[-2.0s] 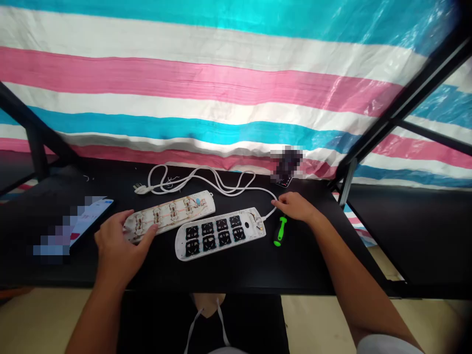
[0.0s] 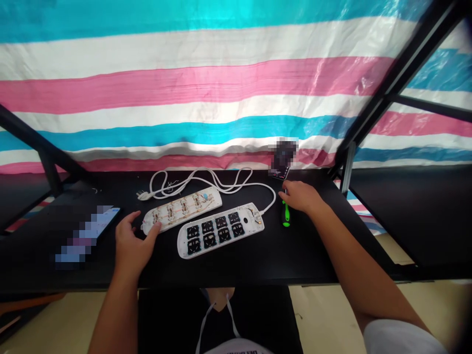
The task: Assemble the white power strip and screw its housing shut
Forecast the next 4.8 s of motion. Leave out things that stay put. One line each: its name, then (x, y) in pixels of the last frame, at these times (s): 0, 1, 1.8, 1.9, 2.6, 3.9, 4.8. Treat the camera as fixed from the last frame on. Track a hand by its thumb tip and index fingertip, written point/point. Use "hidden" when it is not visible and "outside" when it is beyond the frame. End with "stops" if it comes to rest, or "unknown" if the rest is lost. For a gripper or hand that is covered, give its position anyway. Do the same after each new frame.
left hand: (158, 222)/(139, 211) (210, 199)/(213, 198) (200, 198)/(212, 194) (200, 196)/(210, 191) (229, 187)/(235, 181) (226, 192)/(229, 191) (241, 207)/(245, 209)
right hand: (281, 193)/(284, 192) (274, 190)/(275, 191) (273, 192)/(275, 193) (273, 192)/(275, 193) (270, 190)/(270, 190) stops

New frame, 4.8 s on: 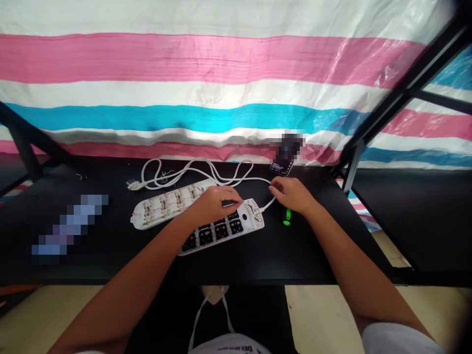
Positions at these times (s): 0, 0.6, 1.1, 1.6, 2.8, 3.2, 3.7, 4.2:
left hand: (242, 203)/(245, 205) (245, 214)/(254, 218) (242, 216)/(251, 222) (242, 216)/(250, 221) (238, 220)/(245, 227) (185, 201)/(188, 199) (132, 218)/(130, 206) (132, 221)/(134, 213)
right hand: (272, 189)/(271, 190) (272, 189)/(271, 190) (272, 189)/(271, 190) (272, 189)/(271, 190) (272, 188)/(271, 189) (274, 186)/(272, 188) (257, 186)/(253, 183) (219, 189)/(220, 190)

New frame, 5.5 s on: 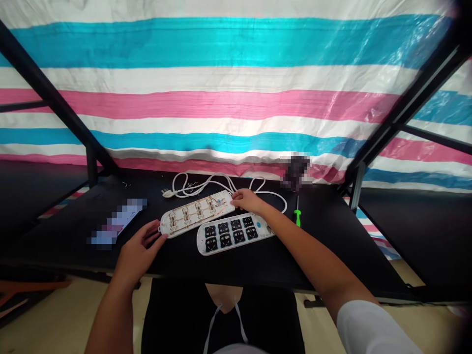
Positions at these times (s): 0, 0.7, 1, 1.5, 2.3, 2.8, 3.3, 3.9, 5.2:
white power strip back cover with metal contacts: (198, 212) (202, 211) (207, 209) (213, 213) (216, 217) (219, 211) (227, 216) (228, 220) (235, 231)
white power strip front housing with black sockets: (235, 233) (235, 233) (235, 233) (235, 233) (235, 233) (235, 233) (235, 233) (235, 233) (238, 248)
left hand: (168, 234)/(160, 221) (173, 235)/(167, 224) (175, 229)/(171, 221) (177, 232)/(176, 224) (177, 227)/(180, 226) (176, 219)/(176, 211) (188, 226)/(185, 217) (189, 230)/(187, 223) (213, 257)/(205, 220)
right hand: (232, 204)/(231, 201) (234, 199)/(233, 194) (236, 195)/(239, 194) (246, 200)/(243, 197) (241, 201)/(242, 197) (252, 195)/(252, 188) (262, 200)/(264, 198) (260, 203)/(261, 204) (268, 229)/(263, 204)

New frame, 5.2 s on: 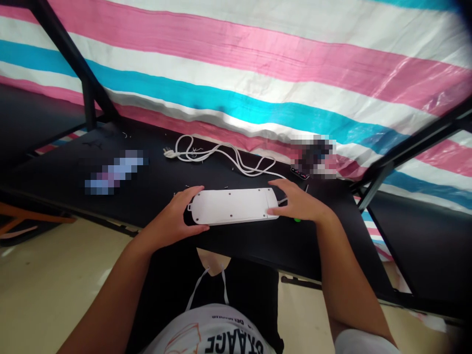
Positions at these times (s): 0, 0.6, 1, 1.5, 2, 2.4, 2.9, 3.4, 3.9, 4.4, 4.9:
right hand: (268, 211)/(268, 184) (272, 220)/(261, 190) (271, 219)/(260, 191) (271, 219)/(260, 189) (271, 218)/(260, 187) (270, 220)/(259, 189) (264, 221)/(257, 192) (263, 222)/(257, 191) stops

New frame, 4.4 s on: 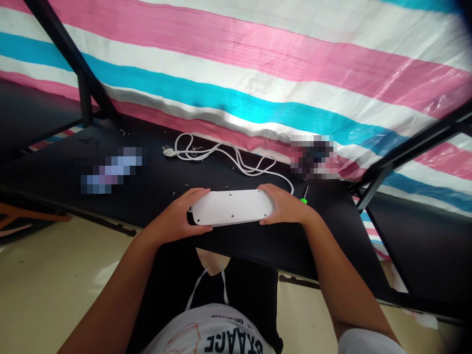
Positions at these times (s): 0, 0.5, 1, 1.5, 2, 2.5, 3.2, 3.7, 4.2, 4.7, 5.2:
green and black screwdriver: (304, 201) (304, 201) (304, 201) (304, 201) (304, 201) (304, 201) (304, 201) (304, 201) (304, 201) (304, 211) (297, 172)
right hand: (262, 223)/(256, 191) (261, 224)/(255, 192) (262, 222)/(255, 192) (260, 223)/(255, 192) (261, 222)/(254, 190) (261, 222)/(254, 192) (257, 228)/(251, 192) (275, 183)/(269, 183) (263, 187)/(262, 193) (298, 208)/(307, 210) (297, 176)/(300, 168)

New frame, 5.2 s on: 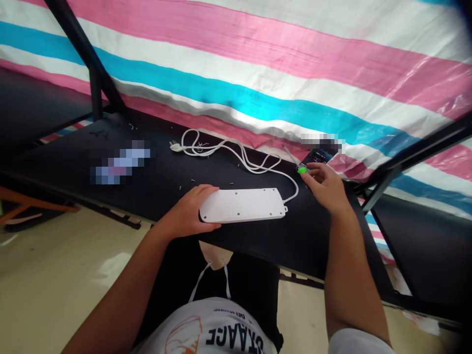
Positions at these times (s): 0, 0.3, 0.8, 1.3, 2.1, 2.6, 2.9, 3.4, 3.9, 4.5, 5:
green and black screwdriver: (303, 170) (285, 175) (267, 181) (274, 178) (286, 178) (281, 180) (279, 181) (274, 182) (275, 182) (275, 183) (273, 172)
small metal screw: (232, 183) (232, 183) (232, 184) (240, 184) (239, 192) (239, 192) (238, 193) (237, 195) (238, 195) (239, 195) hidden
left hand: (219, 224)/(221, 190) (220, 224)/(220, 190) (220, 223)/(220, 189) (220, 224)/(219, 189) (216, 222)/(220, 187) (216, 223)/(220, 187) (217, 222)/(220, 188) (218, 224)/(222, 193) (220, 223)/(224, 194) (225, 222)/(238, 193) (225, 222)/(237, 195)
right hand: (302, 174)/(306, 167) (286, 176)/(296, 173) (276, 177)/(280, 174) (286, 173)/(291, 167) (304, 173)/(307, 162) (299, 174)/(303, 163) (296, 174)/(299, 164) (288, 172)/(291, 167) stops

